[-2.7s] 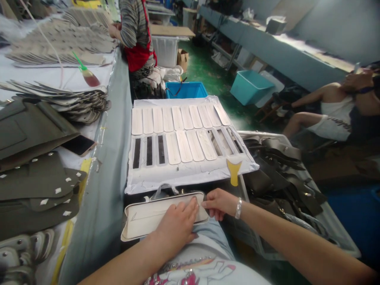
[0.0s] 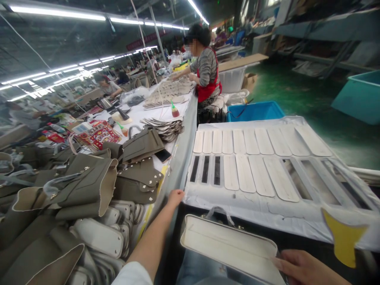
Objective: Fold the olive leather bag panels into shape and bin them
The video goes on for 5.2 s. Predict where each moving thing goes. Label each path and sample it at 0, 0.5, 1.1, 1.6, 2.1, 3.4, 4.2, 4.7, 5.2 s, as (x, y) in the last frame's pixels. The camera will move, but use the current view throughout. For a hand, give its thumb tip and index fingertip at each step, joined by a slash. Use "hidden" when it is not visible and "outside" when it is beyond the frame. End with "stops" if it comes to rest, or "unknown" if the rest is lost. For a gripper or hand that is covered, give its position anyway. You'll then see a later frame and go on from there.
olive leather bag with cream base: (230, 248) (228, 247) (225, 246) (233, 255) (233, 260) (231, 253) (223, 249) (223, 248) (233, 252)
left hand: (186, 191)/(186, 193) (185, 192)/(184, 194) (196, 204)/(194, 199) (243, 242)/(253, 247) (244, 247)/(252, 249) (223, 238)/(237, 233) (198, 229)/(211, 225) (186, 227)/(195, 221) (214, 252)/(219, 237)

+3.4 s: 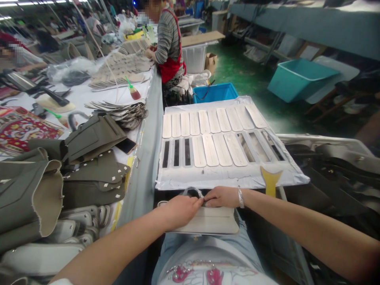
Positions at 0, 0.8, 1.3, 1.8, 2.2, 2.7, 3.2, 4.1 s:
olive leather bag with cream base: (201, 219) (193, 219) (194, 218) (202, 218) (194, 220) stops
left hand: (194, 210)/(204, 202) (170, 209)/(182, 203) (158, 212)/(168, 203) (185, 225)/(190, 211) (214, 238)/(218, 235) (215, 233)/(217, 236) stops

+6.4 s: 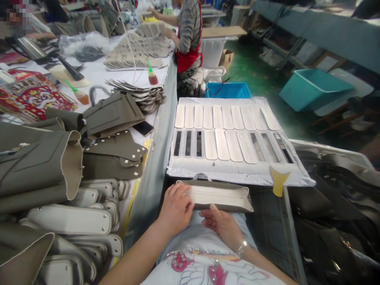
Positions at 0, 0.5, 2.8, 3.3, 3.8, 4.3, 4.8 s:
olive leather bag with cream base: (214, 196) (213, 195) (220, 196) (225, 201) (226, 197) (222, 196) (217, 200)
yellow Y-shaped scraper tool: (278, 180) (278, 180) (285, 178) (252, 201) (249, 197) (249, 203) (251, 208)
left hand: (191, 203)/(191, 205) (181, 204)/(181, 206) (242, 219)/(244, 189) (250, 188)/(251, 190) (251, 196)/(257, 195) (248, 184)/(247, 201) (249, 185)/(243, 200)
right hand: (209, 203)/(203, 213) (204, 201)/(196, 212) (291, 176)/(288, 180) (266, 191)/(273, 201) (254, 178)/(258, 186) (250, 180)/(256, 188) (250, 183)/(255, 191)

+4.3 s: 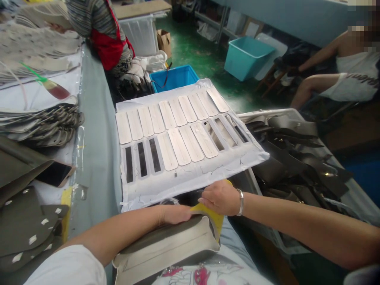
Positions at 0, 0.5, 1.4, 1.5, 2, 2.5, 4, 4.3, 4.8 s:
olive leather bag with cream base: (166, 249) (166, 251) (173, 263) (176, 259) (166, 256) (170, 257) (160, 251) (159, 258) (159, 255)
yellow Y-shaped scraper tool: (214, 215) (216, 220) (247, 252) (263, 234) outside (249, 267) (216, 254) (216, 265) (257, 251)
left hand: (193, 218)/(205, 225) (200, 207)/(202, 221) (209, 231)/(206, 221) (206, 225)/(207, 220) (215, 266)/(204, 212) (207, 248)/(211, 214) (194, 239)/(209, 217) (198, 242)/(204, 216) (200, 251)/(195, 219)
right hand: (200, 200)/(211, 203) (201, 205)/(211, 207) (222, 216)/(237, 223) (241, 206)/(252, 221) (252, 265)/(245, 259) (231, 247)/(229, 243) (215, 244)/(210, 236) (210, 246)/(207, 239) (236, 236)/(228, 226)

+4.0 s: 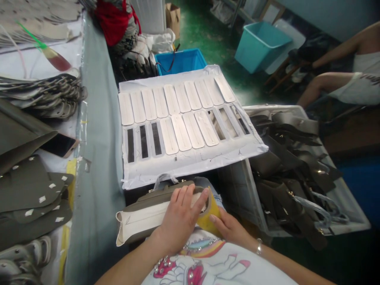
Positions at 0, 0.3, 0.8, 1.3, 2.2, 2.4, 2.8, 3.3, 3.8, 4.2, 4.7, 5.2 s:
olive leather bag with cream base: (160, 215) (160, 221) (159, 220) (157, 223) (161, 229) (163, 223) (156, 218) (156, 217) (156, 214) (159, 213) (163, 212) (162, 215)
yellow Y-shaped scraper tool: (211, 217) (209, 217) (246, 206) (222, 196) (161, 209) (149, 193) (123, 201) (123, 202) (119, 202) (121, 200) (126, 201) (126, 202)
left hand: (191, 209)/(207, 191) (194, 212)/(203, 189) (196, 220)/(194, 193) (204, 231)/(198, 197) (80, 233)/(114, 209) (86, 229)/(120, 207) (85, 223)/(119, 205) (106, 225)/(121, 219) (117, 219)/(125, 210) (117, 218)/(122, 208) (118, 217)/(97, 218) (119, 223)/(112, 212)
right hand: (209, 214)/(205, 210) (206, 215)/(203, 211) (232, 201)/(225, 196) (216, 190)/(210, 195) (151, 211)/(160, 201) (129, 193)/(143, 189) (90, 218)/(114, 204) (91, 226)/(112, 208) (85, 215)/(108, 202) (86, 216)/(110, 200) (94, 218)/(115, 204) (94, 223)/(115, 208)

